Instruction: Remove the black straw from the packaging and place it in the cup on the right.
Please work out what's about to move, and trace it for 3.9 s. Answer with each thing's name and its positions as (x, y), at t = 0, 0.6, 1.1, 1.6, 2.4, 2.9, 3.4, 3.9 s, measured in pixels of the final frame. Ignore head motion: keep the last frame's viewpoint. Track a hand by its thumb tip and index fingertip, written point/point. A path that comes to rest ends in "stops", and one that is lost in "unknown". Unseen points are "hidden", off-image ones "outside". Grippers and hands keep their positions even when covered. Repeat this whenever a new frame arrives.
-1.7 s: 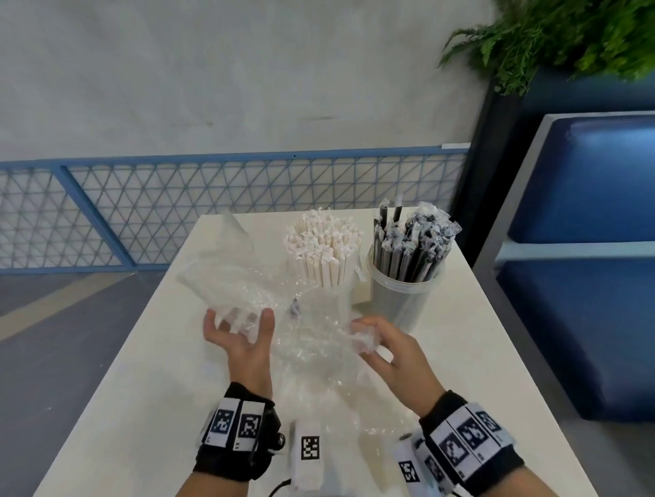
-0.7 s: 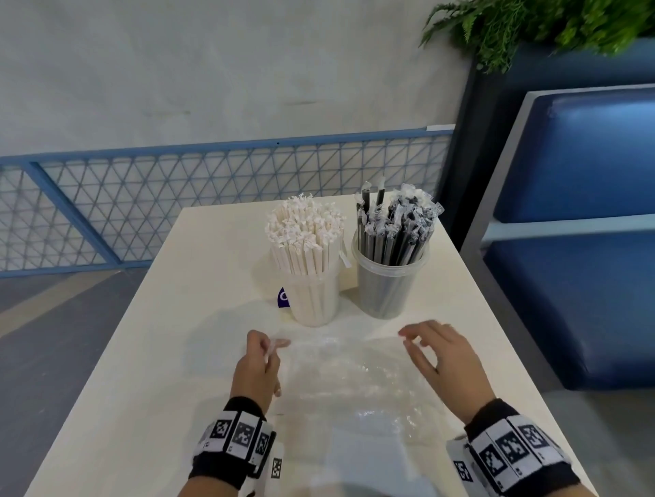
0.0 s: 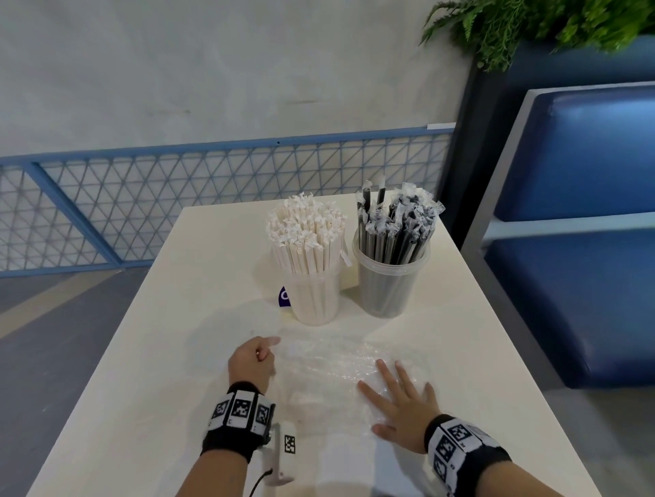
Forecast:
clear plastic packaging bag: (346, 384) (332, 382) (333, 386) (340, 382) (368, 368) stops
bundle of wrapped black straws: (397, 227) (397, 227) (397, 227) (397, 227) (388, 223) (398, 210) (399, 235) (395, 231)
left hand: (262, 358)/(264, 360) (345, 413)/(325, 349) (316, 439)/(297, 352) (313, 408)/(289, 336) (399, 261)/(361, 201) (399, 215)/(374, 176) (403, 187)/(387, 170) (405, 213)/(387, 185)
right hand: (372, 425)/(360, 380) (341, 407)/(342, 361) (371, 418)/(368, 355) (374, 402)/(384, 339) (383, 259)/(413, 190) (397, 196)/(410, 167) (380, 232)/(404, 178) (395, 218)/(407, 183)

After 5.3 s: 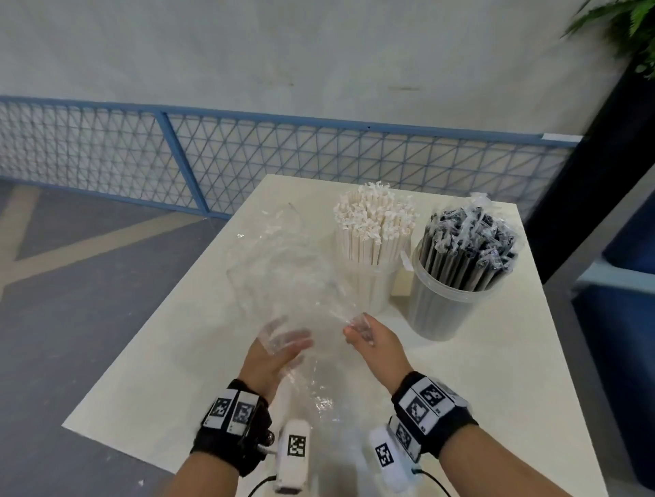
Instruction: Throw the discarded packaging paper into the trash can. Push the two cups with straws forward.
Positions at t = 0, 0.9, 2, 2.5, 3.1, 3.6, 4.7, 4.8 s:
clear plastic packaging bag: (295, 302) (279, 318) hidden hidden hidden hidden hidden hidden
left hand: (313, 346)/(290, 318) (250, 356)/(250, 307) unknown
right hand: (342, 328)/(348, 335) (304, 346)/(309, 298) unknown

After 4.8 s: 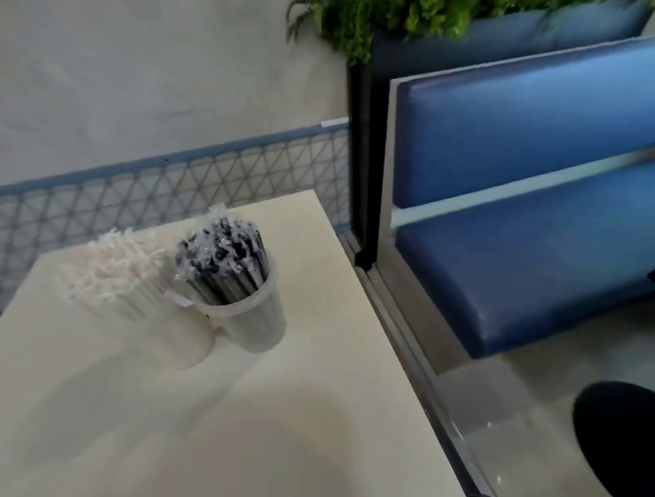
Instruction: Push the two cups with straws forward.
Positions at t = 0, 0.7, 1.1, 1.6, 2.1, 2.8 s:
clear cup of white straws: (154, 316) (154, 316) (154, 316) (154, 316) (140, 307) (103, 264)
translucent cup for black straws: (249, 318) (249, 318) (249, 318) (249, 318) (238, 302) (197, 257)
bundle of wrapped black straws: (222, 260) (222, 260) (222, 260) (222, 260) (215, 238) (174, 201)

